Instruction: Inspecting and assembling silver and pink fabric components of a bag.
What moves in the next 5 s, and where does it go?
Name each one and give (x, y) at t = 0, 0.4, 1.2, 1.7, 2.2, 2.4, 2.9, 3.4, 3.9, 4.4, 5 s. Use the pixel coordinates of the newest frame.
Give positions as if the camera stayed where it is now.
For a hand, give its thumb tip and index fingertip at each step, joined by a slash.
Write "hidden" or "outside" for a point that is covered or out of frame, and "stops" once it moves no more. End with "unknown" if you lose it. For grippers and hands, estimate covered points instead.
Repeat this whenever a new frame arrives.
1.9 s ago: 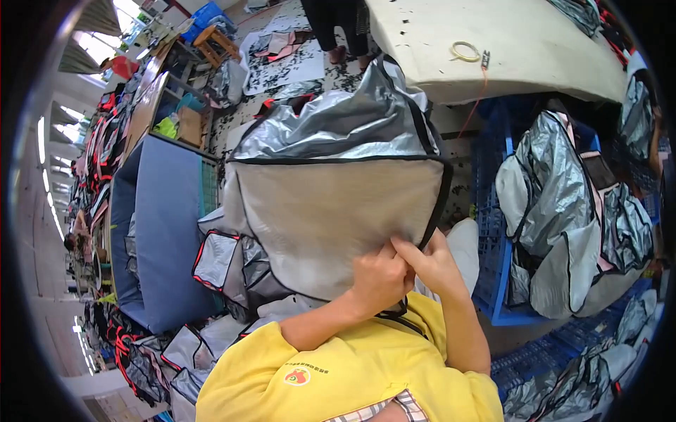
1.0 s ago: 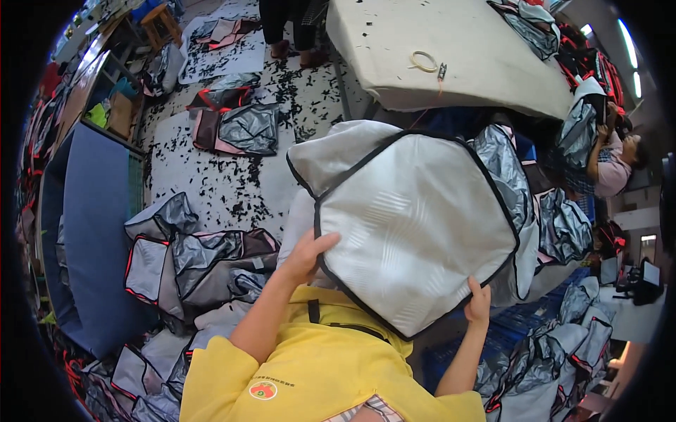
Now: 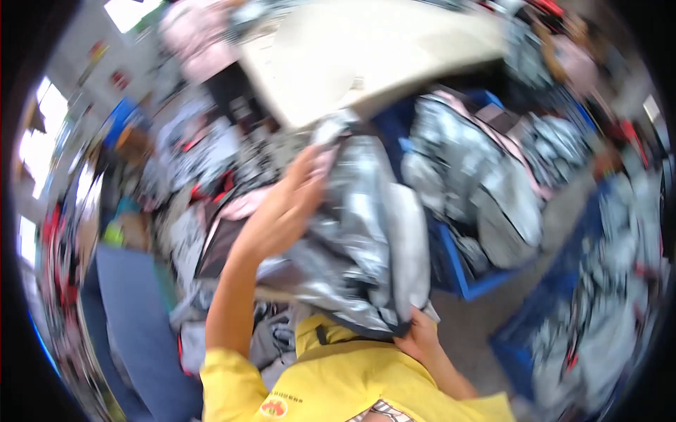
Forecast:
silver and pink fabric bag: (338, 232) (352, 240) (310, 241) (277, 262) (278, 257) (281, 258) (287, 255) (289, 255) (294, 259) (289, 258) (287, 254)
left hand: (315, 183)/(313, 151) (270, 244)/(271, 219) (247, 331)/(230, 296) (208, 266)/(214, 268) (225, 252)/(234, 258) (226, 244)/(234, 249) (263, 311)/(249, 299) (260, 314)/(261, 308) (248, 319)/(247, 313) (235, 313)/(234, 306) (235, 308)/(234, 297)
right hand: (407, 303)/(391, 295) (381, 302)/(367, 307) (399, 227)/(416, 209) (352, 224)/(355, 234) (363, 210)/(361, 222) (364, 208)/(361, 216) (373, 198)/(368, 202) (372, 200)/(365, 205) (373, 230)/(371, 236) (383, 281)/(379, 275) (376, 284)/(378, 276)

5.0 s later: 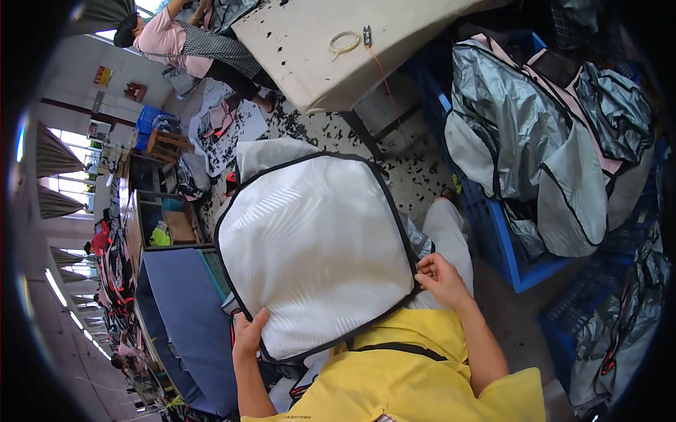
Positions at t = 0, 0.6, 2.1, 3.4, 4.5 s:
silver and pink fabric bag: (315, 251) (310, 251) (439, 249) (440, 228) (381, 243)
left hand: (265, 312)/(265, 299) (257, 311)/(259, 297) (287, 188)/(279, 154) (266, 190)/(266, 184) (281, 237)/(281, 222)
right hand: (417, 277)/(420, 267) (407, 257)/(410, 243) (581, 259)/(582, 265) (608, 278)/(633, 235) (403, 313)/(400, 272)

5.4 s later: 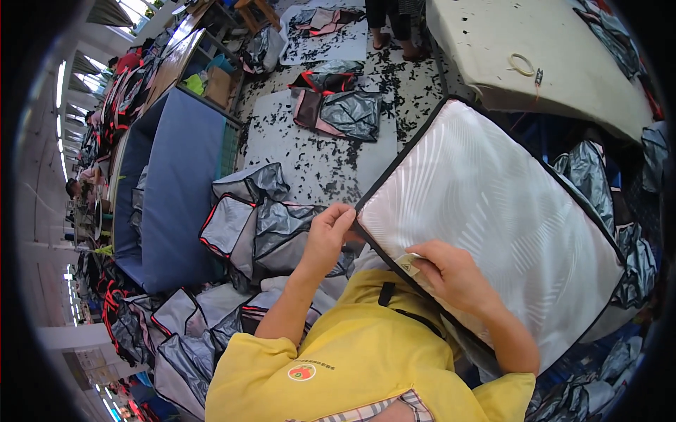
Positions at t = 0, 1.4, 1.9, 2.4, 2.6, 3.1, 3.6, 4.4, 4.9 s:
silver and pink fabric bag: (491, 227) (496, 224) (499, 227) (501, 227) (501, 230) (501, 231) (501, 232) (503, 226) (506, 236)
left hand: (352, 213)/(359, 215) (407, 254)/(411, 248) (402, 251)/(400, 248) (394, 256)/(393, 257) (384, 259)/(384, 261) (376, 261)/(378, 261) (376, 261)/(380, 261) (362, 247)/(364, 252) (441, 95)/(428, 90)
right hand: (419, 266)/(412, 252) (407, 241)/(401, 231) (403, 241)/(402, 228) (420, 248)/(414, 228) (418, 246)/(414, 230) (412, 243)/(411, 236) (409, 248)/(411, 242) (403, 247)/(408, 242) (380, 265)/(389, 257)

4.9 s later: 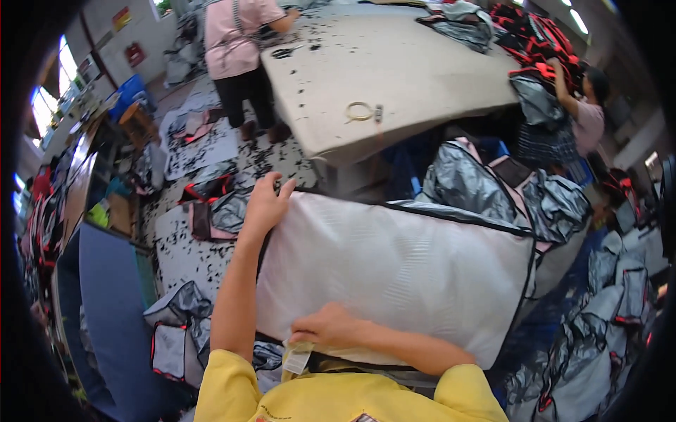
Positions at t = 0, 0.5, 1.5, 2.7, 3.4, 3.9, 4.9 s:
silver and pink fabric bag: (393, 274) (391, 287) (382, 267) (404, 277) (415, 281) (411, 279) (389, 279)
left hand: (291, 182)/(282, 180) (281, 210)/(278, 219) (260, 302)/(262, 293) (372, 336)/(375, 320) (369, 313)/(356, 318) (298, 259)/(301, 281) (331, 307)/(329, 320)
right hand: (293, 342)/(299, 333) (491, 208)/(495, 207) (463, 342)/(480, 347) (487, 257)/(494, 253) (475, 340)/(481, 333) (512, 338)/(516, 334) (511, 343)/(510, 341)

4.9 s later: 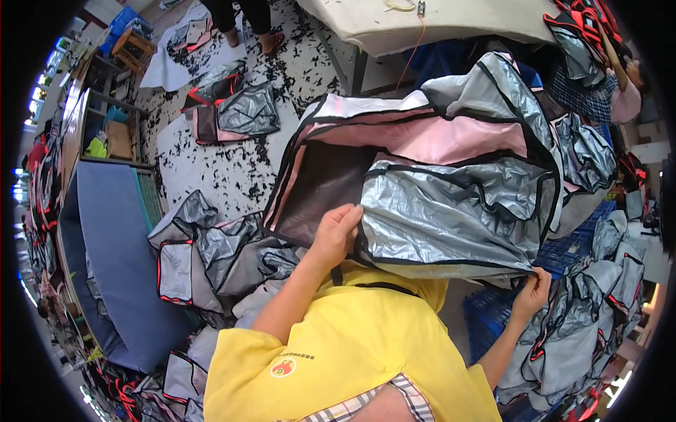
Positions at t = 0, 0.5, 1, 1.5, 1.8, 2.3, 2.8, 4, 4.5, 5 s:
silver and pink fabric bag: (423, 179) (425, 185) (437, 187) (430, 187) (439, 178) (447, 178) (415, 181) (423, 191) (418, 185) (414, 185)
left hand: (359, 209)/(355, 225) (362, 199)/(373, 207) (351, 203)/(358, 213) (353, 217)/(340, 202) (375, 191)/(368, 150) (359, 198)/(362, 191) (370, 229)/(367, 224) (332, 137)/(326, 145) (338, 141)/(333, 146) (418, 115)/(422, 113)
right hand: (534, 273)/(533, 270) (521, 273)/(536, 261) outside (503, 227)/(514, 198) (522, 221)/(526, 205) (538, 225)/(537, 216) (547, 226)/(545, 216) (526, 169)/(527, 189) (529, 175)/(529, 195) (530, 183)/(530, 203)

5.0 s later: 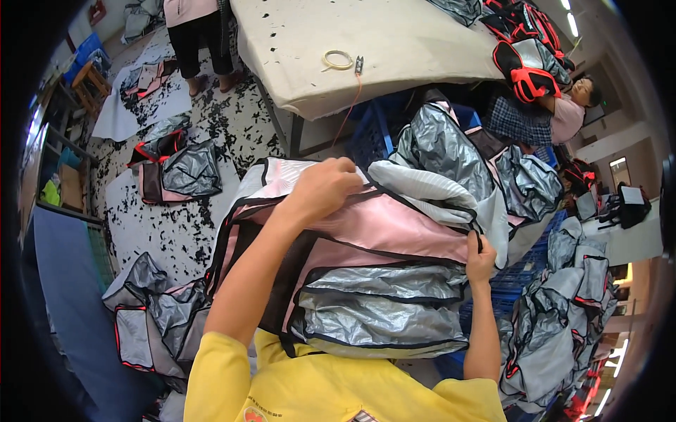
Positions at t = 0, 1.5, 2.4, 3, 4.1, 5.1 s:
silver and pink fabric bag: (354, 253) (343, 242) (353, 243) (356, 265) (368, 263) (363, 262)
thread snips with orange cord: (359, 65) (359, 65) (465, 62) (378, 255) (379, 254) (385, 254)
left hand: (353, 185)/(357, 182) (355, 228)/(360, 215) (346, 228)/(347, 216) (339, 261)/(353, 247) (351, 242)/(353, 236) (353, 256)/(360, 240)
right hand: (472, 232)/(474, 249) (382, 82)/(383, 85) (472, 60)/(455, 44) (376, 261)/(382, 247) (374, 264)/(375, 253) (379, 261)/(388, 243)

